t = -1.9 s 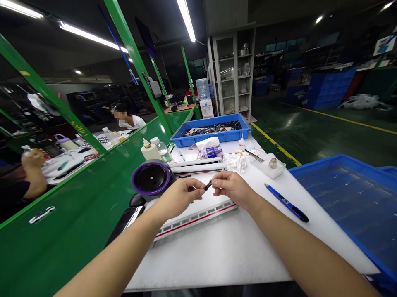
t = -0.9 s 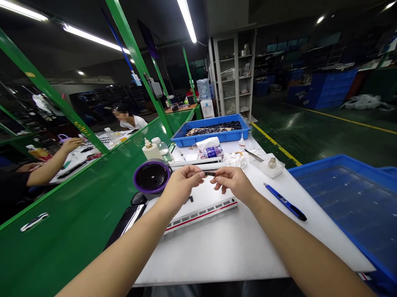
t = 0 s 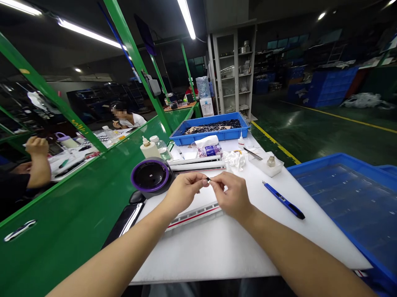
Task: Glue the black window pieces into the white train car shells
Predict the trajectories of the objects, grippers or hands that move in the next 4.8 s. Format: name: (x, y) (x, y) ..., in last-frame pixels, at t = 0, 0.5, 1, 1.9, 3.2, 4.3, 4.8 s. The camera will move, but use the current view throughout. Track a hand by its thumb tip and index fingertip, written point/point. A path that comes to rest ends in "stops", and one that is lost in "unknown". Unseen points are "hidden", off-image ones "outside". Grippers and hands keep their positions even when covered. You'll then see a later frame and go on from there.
white train car shell with red stripe: (194, 216) (194, 216) (194, 216) (157, 227) (153, 230) stops
small black window piece: (208, 180) (211, 184) (225, 170) (209, 193) (205, 201) stops
small white glue bottle: hidden hidden hidden (224, 169) (224, 169) (231, 166) (221, 186)
left hand: (210, 181)/(208, 186) (212, 187)/(210, 188) (193, 186)/(196, 188) (190, 216)/(193, 199) (195, 211)/(204, 204) stops
right hand: (213, 183)/(214, 186) (213, 186)/(215, 190) (228, 167)/(229, 170) (213, 191)/(211, 195) (231, 167)/(228, 162) (230, 164)/(225, 167) (209, 183)/(214, 192)

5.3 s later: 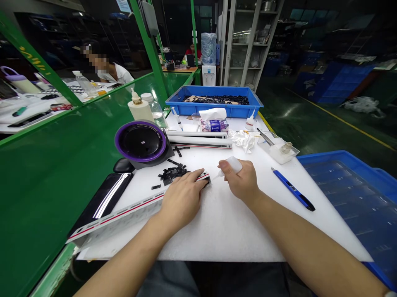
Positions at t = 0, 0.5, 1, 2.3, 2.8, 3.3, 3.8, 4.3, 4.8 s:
small white glue bottle: (231, 166) (231, 166) (233, 165) (233, 154) stops
thin needle applicator: hidden hidden hidden hidden (293, 139) (296, 132) (217, 171) stops
right hand: (220, 161)/(220, 173) (220, 161)/(221, 173) (221, 160)/(223, 172) (230, 159)/(230, 148) (293, 137)/(294, 139) (299, 126)/(295, 133) (219, 163)/(223, 169) (215, 166)/(221, 173) (218, 165)/(225, 172)

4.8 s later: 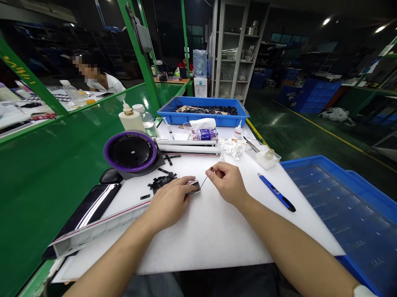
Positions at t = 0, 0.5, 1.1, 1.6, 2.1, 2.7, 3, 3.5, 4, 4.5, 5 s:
white train car shell with red stripe: (129, 219) (128, 219) (128, 219) (130, 217) (131, 214) (133, 214) (153, 211) (203, 198) (193, 201) (190, 202) (197, 195)
small black window piece: (217, 177) (217, 177) (217, 177) (217, 177) (217, 176) (217, 173) (252, 141) (257, 140) (207, 175) (143, 220) hidden
thin needle applicator: (205, 179) (203, 182) (280, 144) (273, 148) hidden hidden hidden hidden hidden hidden hidden
left hand: (186, 194)/(199, 191) (187, 194)/(200, 189) (186, 194)/(198, 190) (188, 194)/(198, 188) (189, 190)/(198, 187) (190, 192)/(198, 189) (208, 195)/(211, 185) (193, 228)/(213, 215) (155, 217)/(158, 194) (154, 221)/(154, 200) (142, 220)/(158, 209)
right hand: (207, 172)/(214, 179) (203, 184)/(201, 190) (292, 138)/(290, 143) (271, 145)/(275, 137) (217, 178)/(218, 175) (220, 174)/(217, 178) (257, 141)/(251, 142) (260, 140)/(258, 142) (156, 223)/(151, 226) (153, 221)/(147, 223) (224, 161)/(230, 147)

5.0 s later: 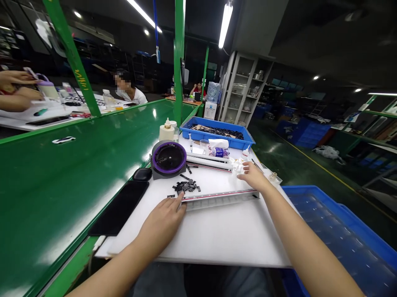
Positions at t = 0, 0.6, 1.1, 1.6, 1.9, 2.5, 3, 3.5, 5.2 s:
white train car shell with red stripe: (217, 199) (216, 201) (220, 201) (224, 200) (224, 201) (225, 200) (225, 200) (225, 199) (220, 200)
small white glue bottle: (234, 175) (229, 171) (221, 167) (206, 190) (205, 190) (205, 189) (206, 189) (207, 188) (234, 177)
left hand: (173, 212)/(184, 206) (184, 207)/(186, 208) (190, 207)/(184, 209) stops
right hand: (239, 175)/(243, 165) (229, 169)/(226, 157) (219, 162)/(215, 169) (195, 189)/(195, 196) (195, 188)/(195, 197) (195, 187)/(198, 199) (196, 187)/(204, 200) (197, 186)/(205, 199) (275, 166)/(281, 162)

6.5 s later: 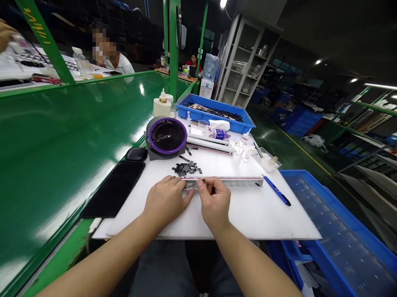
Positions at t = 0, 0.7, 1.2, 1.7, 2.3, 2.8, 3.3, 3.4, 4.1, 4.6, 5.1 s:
white train car shell with red stripe: (222, 181) (221, 183) (221, 182) (221, 183) (221, 183) (218, 183) (221, 181) (221, 182) (223, 182) (204, 178) (199, 167)
thin needle applicator: (195, 185) (248, 186) (287, 153) (296, 155) (195, 185) (238, 168) (285, 152) (281, 154) hidden hidden hidden
left hand: (190, 188)/(184, 190) (192, 188)/(183, 188) (191, 187)/(183, 186) (191, 188)/(183, 188) (190, 189)/(183, 188) (190, 188)/(182, 189) (191, 187)/(183, 188) (191, 187)/(183, 187) (190, 187)/(182, 187) (171, 182)/(167, 181) (153, 168)/(144, 169)
right hand: (199, 181)/(199, 187) (257, 183)/(255, 181) (298, 149)/(295, 150) (306, 152)/(302, 154) (204, 181)/(201, 185) (254, 166)/(250, 167) (292, 148)/(289, 150) (287, 149)/(285, 152) (255, 155)/(254, 150) (228, 186)/(217, 172) (235, 178)/(227, 164)

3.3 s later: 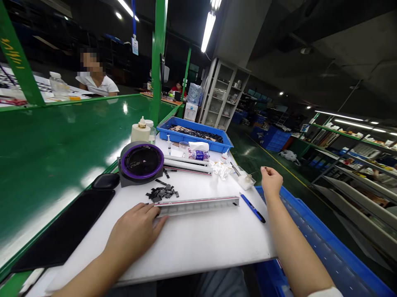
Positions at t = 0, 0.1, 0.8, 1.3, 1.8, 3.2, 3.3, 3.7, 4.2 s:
white train car shell with red stripe: (198, 205) (198, 206) (200, 206) (181, 203) (175, 192) (160, 191) stops
left hand: (166, 215)/(158, 217) (166, 215)/(158, 216) (164, 215)/(157, 216) (143, 212)/(140, 211) (123, 198)/(113, 200) (114, 197)/(97, 200) (113, 195)/(98, 197) (108, 191)/(93, 195) (110, 190)/(93, 194)
right hand: (262, 167)/(261, 169) (258, 168)/(257, 170) (229, 177)/(228, 171) (206, 209)/(195, 196) (212, 200)/(205, 187) (208, 199)/(206, 199) (208, 199)/(206, 199) (208, 196)/(208, 198) (209, 196)/(208, 198)

